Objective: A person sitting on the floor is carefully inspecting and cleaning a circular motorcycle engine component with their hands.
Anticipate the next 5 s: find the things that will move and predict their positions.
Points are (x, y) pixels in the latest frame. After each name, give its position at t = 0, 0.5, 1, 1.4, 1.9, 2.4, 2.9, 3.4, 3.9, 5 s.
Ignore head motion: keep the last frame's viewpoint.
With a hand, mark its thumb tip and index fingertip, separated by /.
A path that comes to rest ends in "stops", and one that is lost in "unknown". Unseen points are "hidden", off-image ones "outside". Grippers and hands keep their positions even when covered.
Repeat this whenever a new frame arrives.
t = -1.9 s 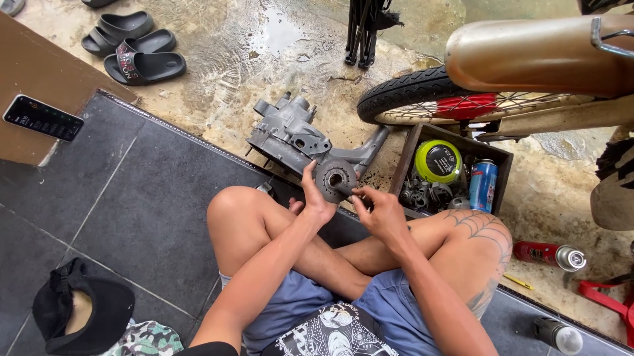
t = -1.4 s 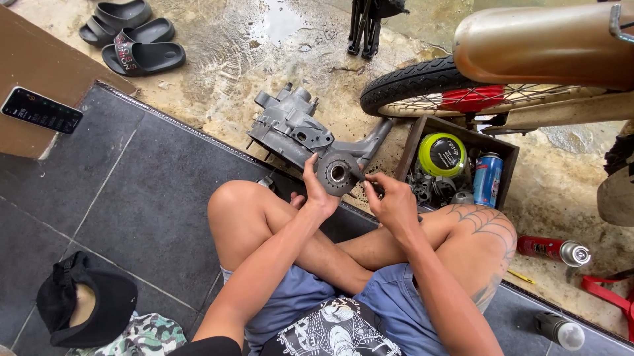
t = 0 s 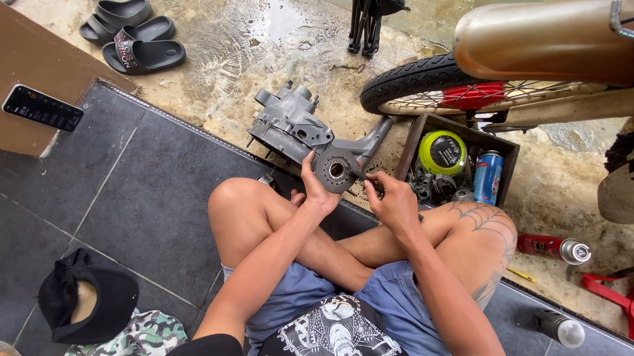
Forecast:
small dark cleaning brush: (371, 182) (361, 195) (360, 195) (364, 192) (369, 186) (361, 200) (362, 193) (365, 186) (356, 195) (362, 187)
right hand: (366, 188)/(364, 183) (357, 195)/(354, 190) (357, 196)/(354, 189) (360, 192)/(357, 187) (364, 188)/(361, 184) (356, 196)/(352, 192) (360, 190)/(357, 187) (360, 188)/(359, 183) (351, 192)/(347, 187) (358, 189)/(357, 184)

